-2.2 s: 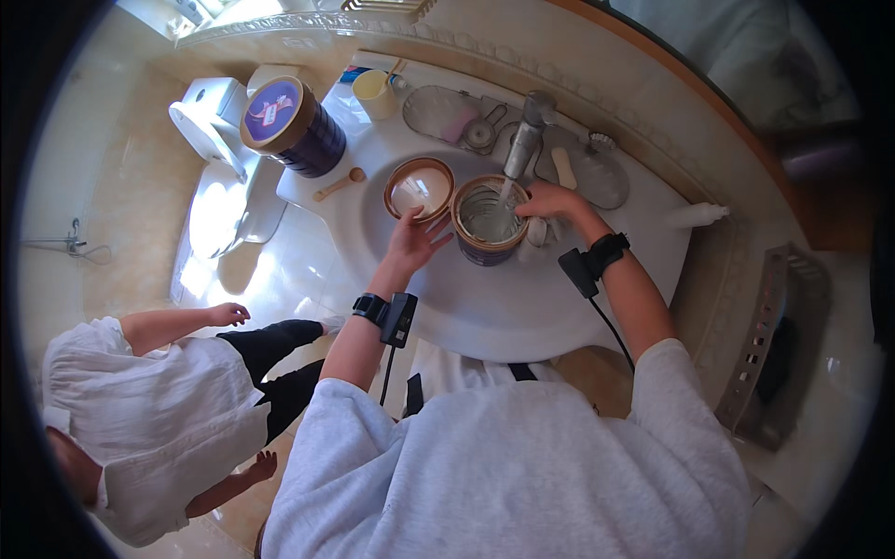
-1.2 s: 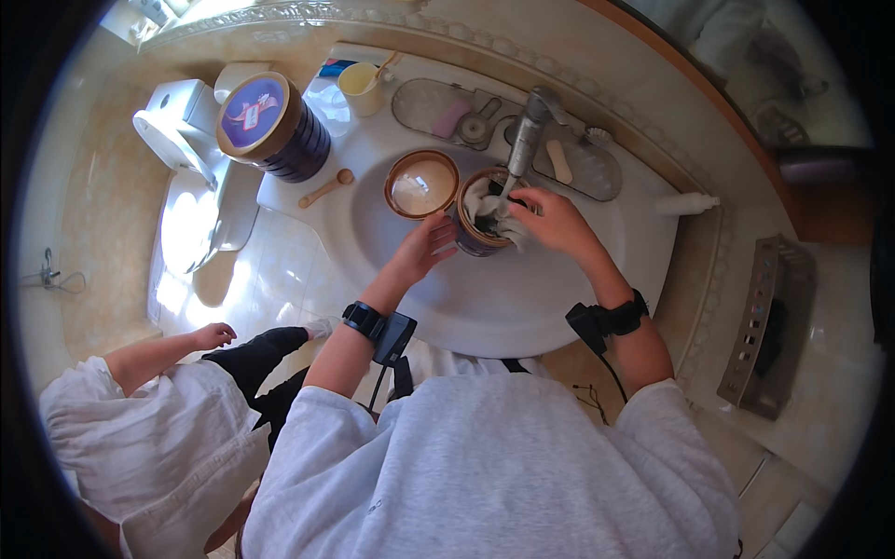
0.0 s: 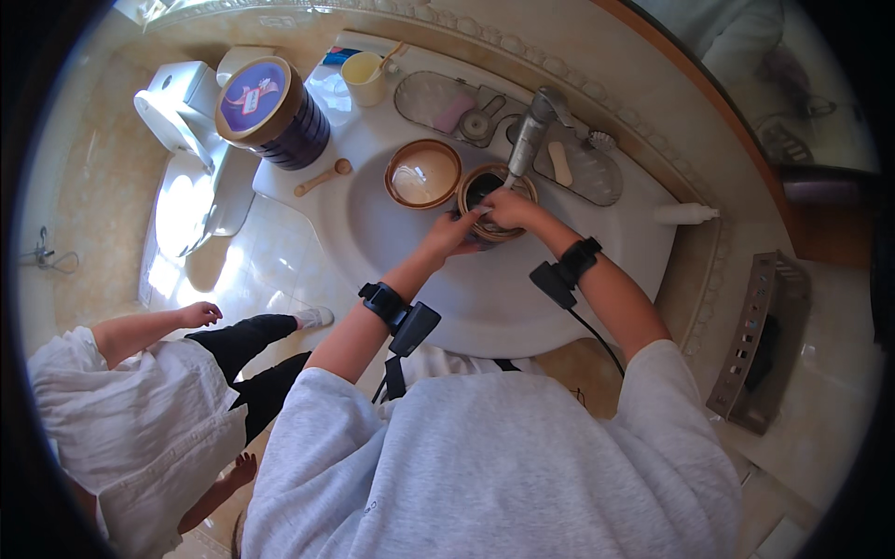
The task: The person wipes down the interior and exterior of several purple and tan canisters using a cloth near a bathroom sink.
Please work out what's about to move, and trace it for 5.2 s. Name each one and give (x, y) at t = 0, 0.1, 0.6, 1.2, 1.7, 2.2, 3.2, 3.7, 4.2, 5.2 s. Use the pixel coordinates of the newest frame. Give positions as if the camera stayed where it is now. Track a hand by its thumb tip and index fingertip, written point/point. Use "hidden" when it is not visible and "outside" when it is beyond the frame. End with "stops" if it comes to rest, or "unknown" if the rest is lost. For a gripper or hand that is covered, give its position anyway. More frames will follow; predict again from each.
purple canister with tan hinged lid: (494, 204) (493, 209) (488, 228) (488, 228) (488, 228) (488, 228) (488, 228) (486, 222) (448, 254) (469, 262)
light gray cloth: (488, 222) (489, 208) (533, 192) (502, 193) (511, 198) (506, 203) (499, 212) (468, 213) (500, 214) (504, 225)
left hand: (475, 210)/(476, 214) (470, 215)/(461, 226) (492, 207)/(492, 185) (489, 185)/(467, 159) (518, 195)/(504, 180) (511, 173)/(509, 179) (519, 163)/(564, 158) (395, 222)/(411, 216) (406, 231)/(410, 227) (384, 234)/(402, 228)
right hand: (486, 221)/(485, 216) (492, 215)/(490, 209) (563, 195)/(548, 182) (503, 195)/(486, 187) (515, 170)/(491, 178) (505, 173)/(485, 179) (513, 178)/(502, 178) (466, 235)/(484, 210) (489, 233)/(497, 214) (485, 241)/(476, 219)

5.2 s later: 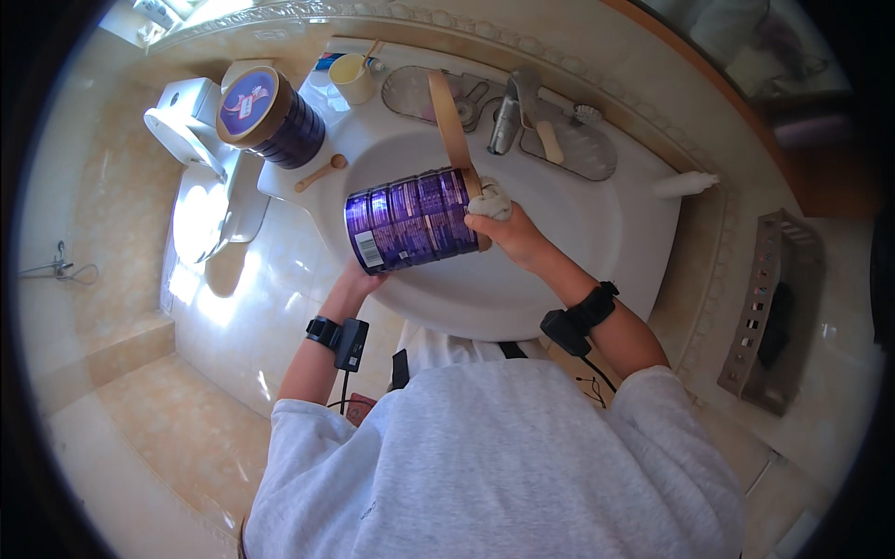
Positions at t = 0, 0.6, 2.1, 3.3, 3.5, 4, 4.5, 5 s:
purple canister with tan hinged lid: (415, 219) (430, 224) (352, 241) (275, 291) (281, 279) (338, 258) (371, 264) (406, 258)
light gray cloth: (489, 203) (482, 219) (476, 255) (493, 265) (512, 237) (526, 249) (399, 286) (451, 261)
left hand: (380, 224)/(398, 218) (331, 211)/(357, 210) (273, 268)/(299, 248) (304, 224)/(342, 216) (309, 224)/(347, 216) (299, 241)/(342, 230) (293, 244)/(341, 232) (312, 240)/(357, 231)
right hand: (469, 219)/(462, 200) (467, 228)/(457, 220) (475, 266)/(466, 242) (478, 275)/(482, 257) (494, 231)/(501, 226) (520, 211)/(526, 211) (420, 273)/(392, 251) (453, 274)/(431, 260)

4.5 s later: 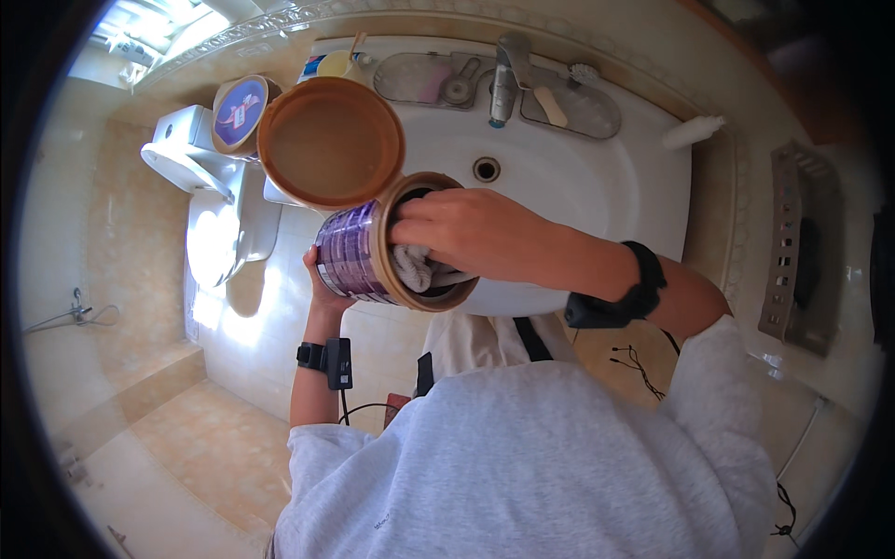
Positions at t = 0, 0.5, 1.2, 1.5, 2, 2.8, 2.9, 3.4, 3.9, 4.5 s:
purple canister with tan hinged lid: (385, 246) (411, 229) (387, 206) (395, 204) (405, 211) (436, 219) (449, 216) (474, 221) (412, 197) (396, 205)
light gray cloth: (417, 266) (469, 237) (507, 217) (504, 217) hidden hidden hidden hidden (506, 214) (494, 250)
left hand: (306, 245)/(353, 227) (324, 236)/(369, 223) (355, 202)/(302, 155) (379, 224)/(309, 148) (392, 248)/(320, 172) (349, 238)/(359, 210) (383, 248)/(374, 201) (444, 246)/(443, 221) (390, 246)/(385, 224) (377, 254)/(376, 234)
right hand: (436, 248)/(404, 228) (473, 252)/(448, 240) (551, 217)/(547, 200) (530, 208)/(530, 181) (535, 190)/(512, 190) (497, 218)/(494, 190) (508, 218)/(509, 189) (511, 228)/(520, 182) (492, 228)/(515, 200) (494, 249)/(486, 243)

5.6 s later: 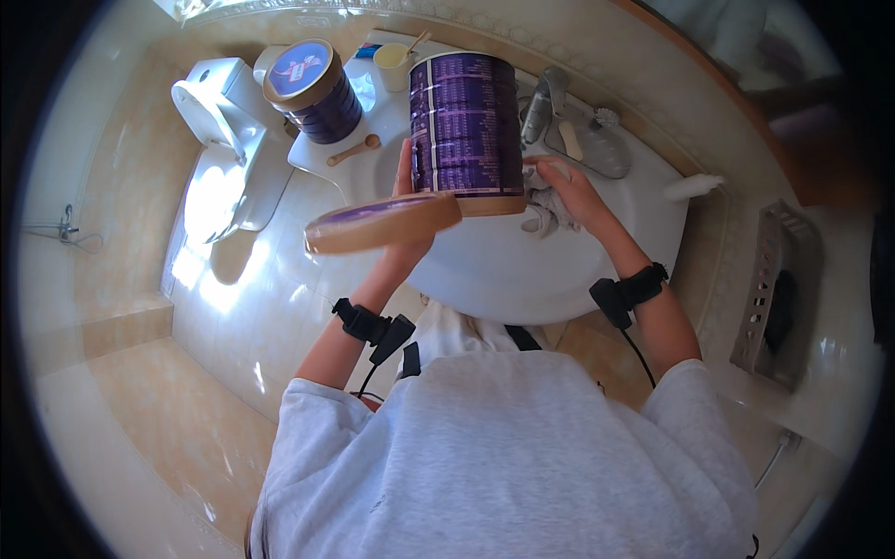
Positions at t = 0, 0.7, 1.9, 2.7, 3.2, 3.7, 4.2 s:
purple canister with tan hinged lid: (467, 133) (512, 117) (639, 256) (682, 239) stops
light gray cloth: (545, 203) (550, 187) (648, 329) (658, 345) (631, 329) (505, 249) (374, 102)
left hand: (442, 194)/(409, 147) (444, 169)/(461, 147) (617, 237)/(631, 219) (675, 227)/(667, 225) (664, 235)/(650, 232) (308, 106)/(302, 97) (264, 85)/(285, 79)
right hand: (540, 165)/(526, 168) (531, 180)/(551, 126) (677, 289)/(651, 286) (685, 319)/(663, 311) (651, 299)/(631, 304) (502, 212)/(485, 207) (360, 59)/(370, 58)

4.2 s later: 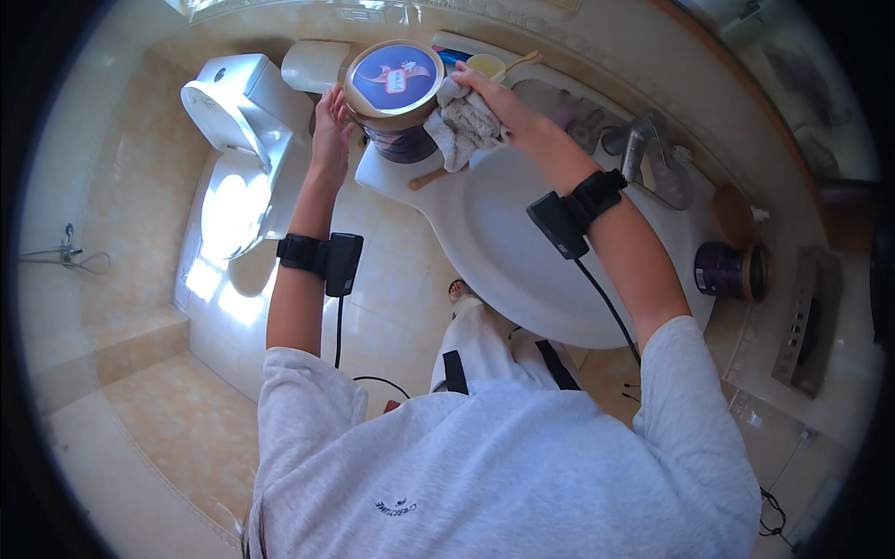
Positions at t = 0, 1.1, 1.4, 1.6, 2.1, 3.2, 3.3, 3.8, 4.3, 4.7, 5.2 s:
purple canister with tan hinged lid: (396, 99) (570, 223) (565, 231) (563, 235) (543, 234) (549, 240) (548, 240) (544, 243) (550, 244) (552, 247) (559, 240)
light gray cloth: (464, 124) (623, 249) (613, 239) (603, 238) (600, 261) (594, 241) (593, 241) (590, 238) (591, 229) (580, 204) (593, 202)
left hand: (320, 95)/(340, 87) (548, 257)/(576, 194) (545, 268)/(588, 212) (543, 271)/(580, 202) (541, 247)/(497, 180) (536, 266)/(523, 187) (535, 265)/(521, 187) (534, 265)/(510, 188) (538, 273)/(508, 197) (547, 279)/(515, 210) (502, 242)/(505, 218)
right hand: (455, 75)/(450, 70) (619, 221)/(601, 202) (605, 219)/(585, 203) (599, 216)/(577, 199) (598, 226)/(578, 237) (582, 222)/(581, 226) (582, 221)/(580, 225) (580, 221)/(581, 226) (576, 215)/(581, 213) (575, 210)/(584, 207) (584, 204)/(582, 204)

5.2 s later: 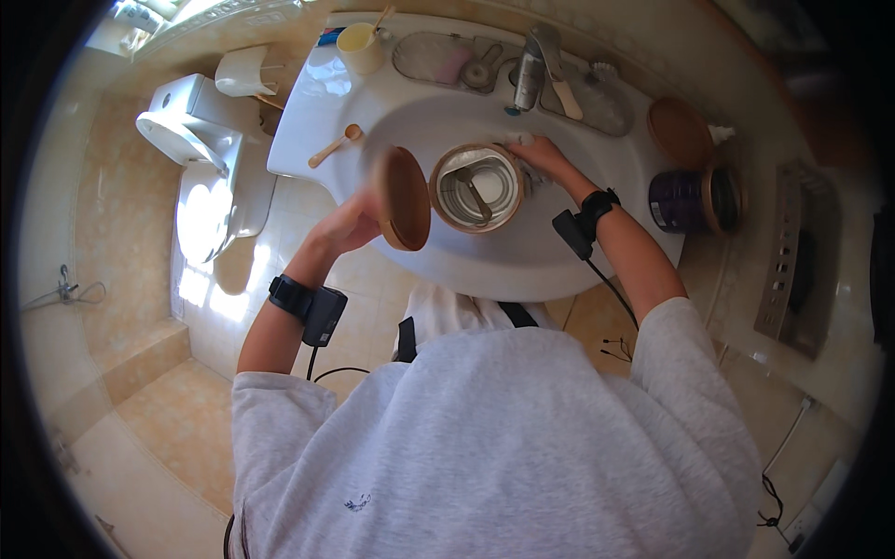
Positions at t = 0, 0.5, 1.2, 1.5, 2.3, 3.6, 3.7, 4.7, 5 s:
purple canister with tan hinged lid: (477, 189) (482, 160) (480, 158) (475, 154) (508, 169) (515, 164) (510, 162) (510, 155) (516, 153)
light gray cloth: (522, 144) (586, 170) (568, 107) (534, 166) (533, 132) (495, 144) (506, 151) (556, 201) (556, 201)
left hand: (383, 198)/(402, 174) (377, 136)/(420, 124) (358, 130)/(403, 121) (354, 134)/(386, 151) (500, 167)/(500, 168) (499, 164)/(503, 158) (502, 165)/(504, 158) (516, 141)/(520, 137) (506, 154)/(511, 148)
right hand: (509, 147)/(512, 148) (578, 137)/(565, 142) (577, 69)/(545, 77) (534, 129)/(512, 147) (529, 142)/(540, 133) (499, 151)/(490, 140) (510, 155)/(499, 142) (566, 68)/(560, 100) (549, 43)/(552, 84)

